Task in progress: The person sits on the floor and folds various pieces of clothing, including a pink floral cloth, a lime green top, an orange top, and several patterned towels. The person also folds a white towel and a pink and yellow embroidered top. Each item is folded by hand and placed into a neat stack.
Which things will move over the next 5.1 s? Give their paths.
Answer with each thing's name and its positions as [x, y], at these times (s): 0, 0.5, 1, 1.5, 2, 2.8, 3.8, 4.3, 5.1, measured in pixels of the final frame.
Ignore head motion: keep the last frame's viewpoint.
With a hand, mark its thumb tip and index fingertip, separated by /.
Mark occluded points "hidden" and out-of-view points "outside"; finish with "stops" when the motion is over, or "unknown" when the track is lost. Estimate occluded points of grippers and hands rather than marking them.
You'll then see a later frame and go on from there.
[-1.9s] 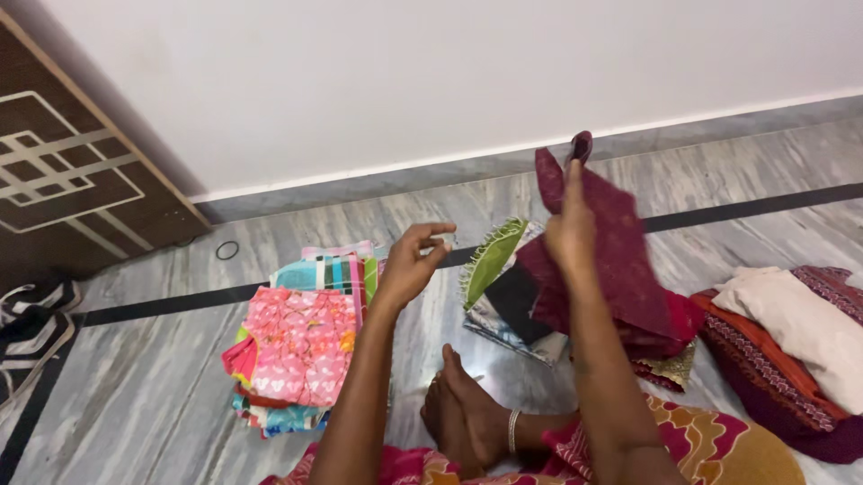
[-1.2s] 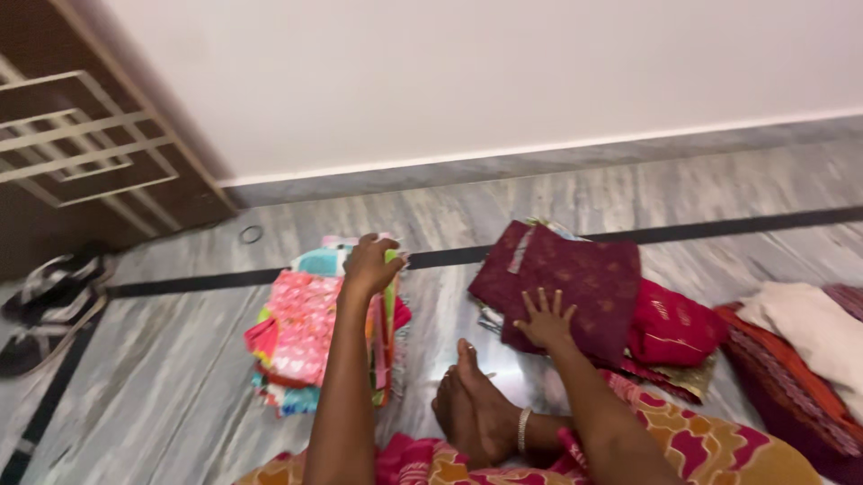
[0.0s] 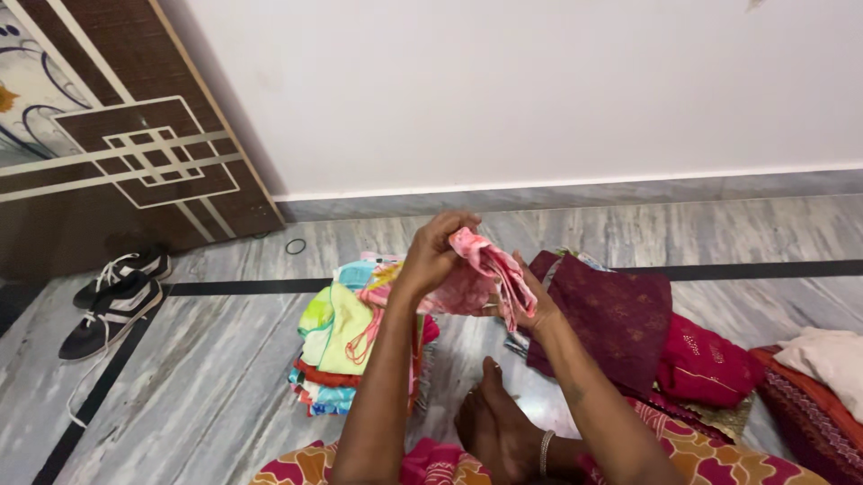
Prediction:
pink floral blouse: [475, 276] [493, 284] [541, 269] [549, 259] [523, 275] [525, 267] [529, 298] [542, 321] [489, 394]
left hand: [464, 247]/[472, 230] [488, 244]/[480, 231] [541, 291]/[531, 244] [539, 297]/[533, 218] [508, 273]/[509, 213] [410, 217]/[412, 212] [520, 270]/[528, 243] [515, 267]/[533, 234] [473, 233]/[470, 227]
right hand: [513, 255]/[477, 259] [527, 241]/[517, 220] [547, 230]/[546, 215] [557, 225]/[543, 202] [530, 253]/[522, 206] [641, 250]/[625, 243] [547, 236]/[536, 221] [547, 233]/[542, 213] [469, 340]/[452, 325]

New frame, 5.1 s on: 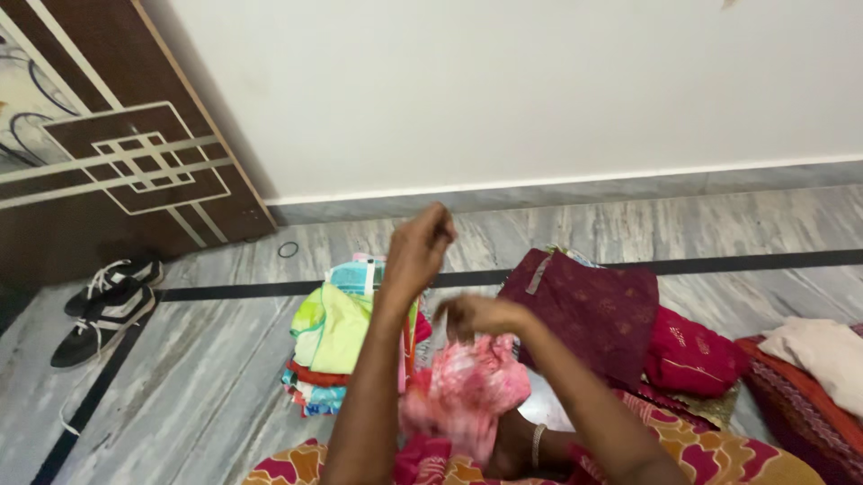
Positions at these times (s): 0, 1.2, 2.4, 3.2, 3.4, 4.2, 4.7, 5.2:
pink floral blouse: [469, 388] [517, 269] [535, 299] [550, 261] [556, 287] [501, 252] [500, 291] [486, 280]
left hand: [449, 230]/[446, 224] [479, 287]/[460, 252] [485, 279]/[481, 267] [408, 223]/[400, 213] [508, 280]/[496, 235] [390, 219]/[387, 220] [433, 224]/[430, 212] [481, 247]/[483, 205]
right hand: [450, 337]/[434, 323] [547, 216]/[539, 210] [544, 232]/[546, 215] [605, 193]/[606, 189] [571, 208]/[569, 196] [624, 196]/[622, 195] [558, 203]/[561, 207] [496, 231]/[487, 216]

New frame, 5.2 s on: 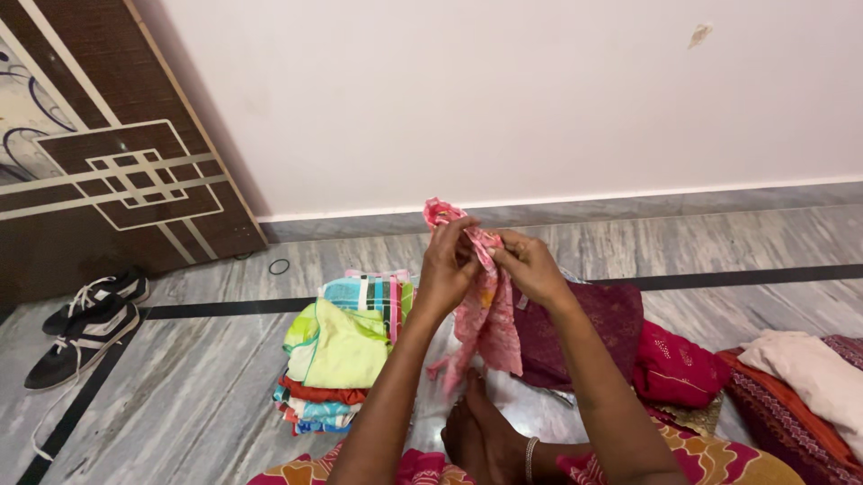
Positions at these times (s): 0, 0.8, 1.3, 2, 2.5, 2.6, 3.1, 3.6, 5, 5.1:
pink floral blouse: [483, 296] [412, 267] [405, 293] [457, 284] [463, 331] [456, 329] [443, 336] [497, 287] [556, 315] [558, 316]
lime green top: [337, 345] [337, 345] [337, 345] [337, 345] [337, 345] [337, 345] [337, 345] [337, 345] [337, 345] [418, 275]
left hand: [478, 264]/[480, 224] [401, 216]/[387, 217] [355, 237]/[352, 226] [423, 232]/[440, 216] [438, 239]/[450, 217] [422, 240]/[437, 218] [431, 260]/[418, 234] [490, 287]/[476, 257] [380, 299]/[365, 279] [368, 322]/[352, 296]
right hand: [492, 249]/[483, 235] [449, 316]/[449, 296] [488, 304]/[487, 296] [539, 247]/[524, 253] [482, 304]/[459, 288] [475, 292]/[452, 288] [454, 304]/[456, 240] [511, 263]/[531, 209] [558, 323]/[570, 291] [560, 321]/[570, 291]

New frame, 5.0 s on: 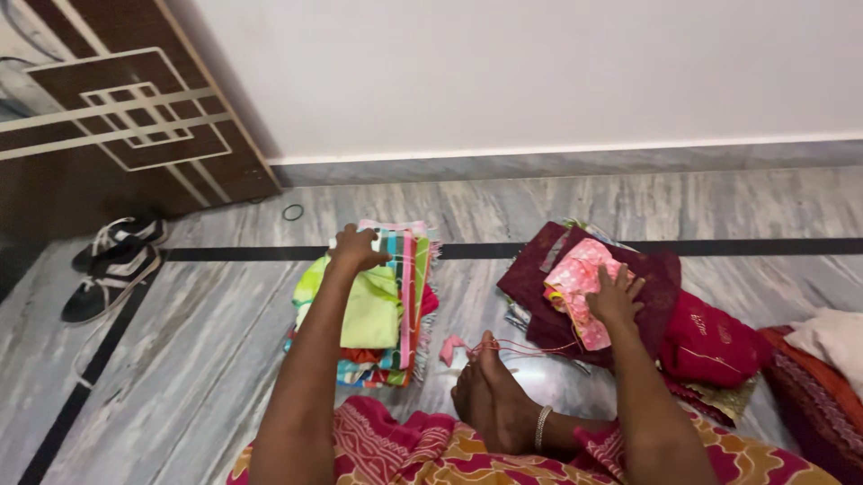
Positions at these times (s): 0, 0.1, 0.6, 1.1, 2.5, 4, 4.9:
pink floral blouse: [583, 287] [585, 288] [596, 305] [577, 323] stops
lime green top: [357, 304] [359, 305] [357, 305] [425, 287] [476, 280] [617, 289] [633, 315]
orange top with blue trim: [359, 354] [359, 354] [359, 354] [359, 354] [359, 354] [354, 317] [374, 251]
left hand: [391, 260]/[376, 237] [378, 284]/[362, 254] [361, 296]/[336, 263] [429, 254]/[419, 233] [481, 255]/[478, 241] [350, 300]/[356, 269] [374, 227]/[371, 207]
right hand: [584, 293]/[601, 259] [586, 291]/[602, 259] [590, 265]/[597, 248] [484, 308]/[474, 241] [537, 224]/[530, 221] [567, 296]/[581, 262] [521, 254]/[522, 226]

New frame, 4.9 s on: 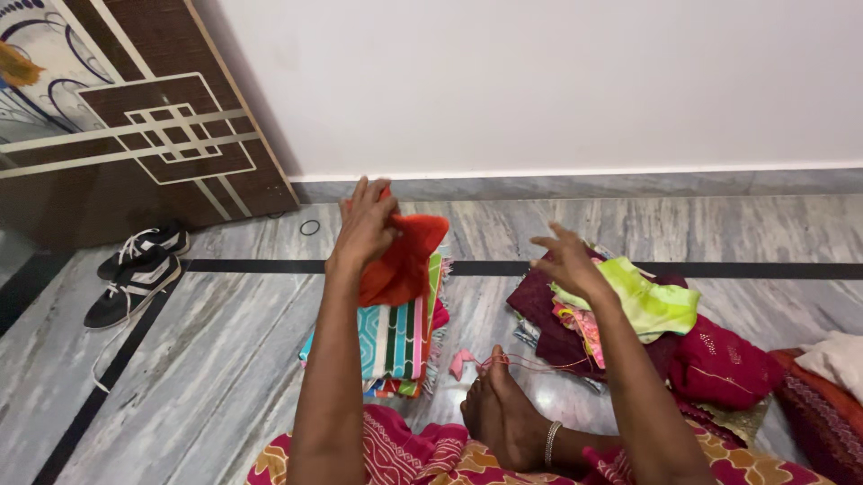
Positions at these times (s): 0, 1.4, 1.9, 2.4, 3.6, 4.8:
orange top with blue trim: [401, 256] [514, 281] [509, 309] [613, 214] [617, 286] [617, 286]
turquoise and coral striped towel: [382, 337] [382, 337] [382, 337] [382, 337] [383, 312] [410, 326]
left hand: [396, 237]/[395, 218] [509, 299]/[517, 230] [498, 290]/[507, 274] [456, 285]/[452, 260] [368, 329]/[334, 289] [401, 348]/[383, 295]
right hand: [534, 265]/[534, 239] [533, 258]/[518, 247] [509, 307]/[497, 262] [622, 244]/[616, 225] [483, 323]/[476, 306] [488, 308]/[483, 307]

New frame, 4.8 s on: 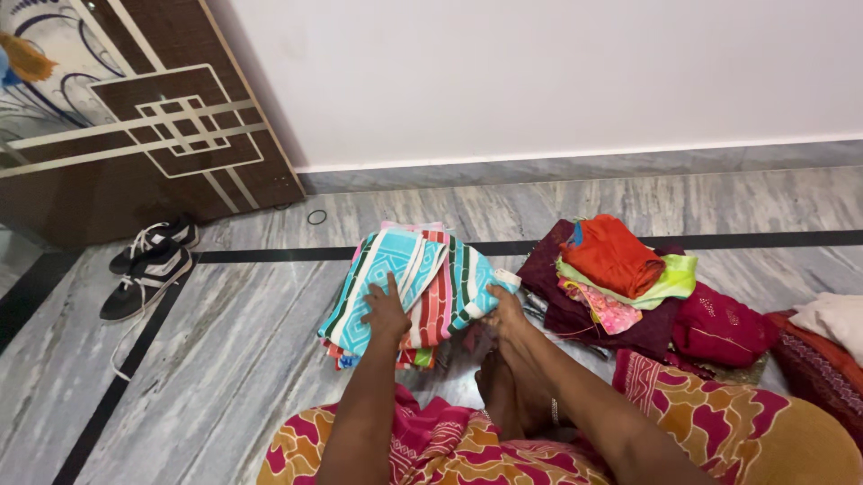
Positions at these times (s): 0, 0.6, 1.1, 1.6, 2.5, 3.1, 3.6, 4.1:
turquoise and coral striped towel: [411, 287] [395, 288] [417, 257] [421, 241] [443, 278] stops
left hand: [406, 325]/[388, 275] [297, 270]/[294, 267] [267, 258]/[272, 252] [260, 247]/[264, 244] [461, 310]/[443, 296] [399, 331]/[411, 317] [382, 289]/[371, 269] [381, 246]/[378, 247]
right hand: [487, 282]/[483, 283] [479, 268]/[475, 266] [557, 201]/[542, 197] [579, 219]/[564, 207] [532, 259]/[524, 254] [534, 263]/[525, 257] [526, 253]/[519, 247] [530, 251]/[521, 248]

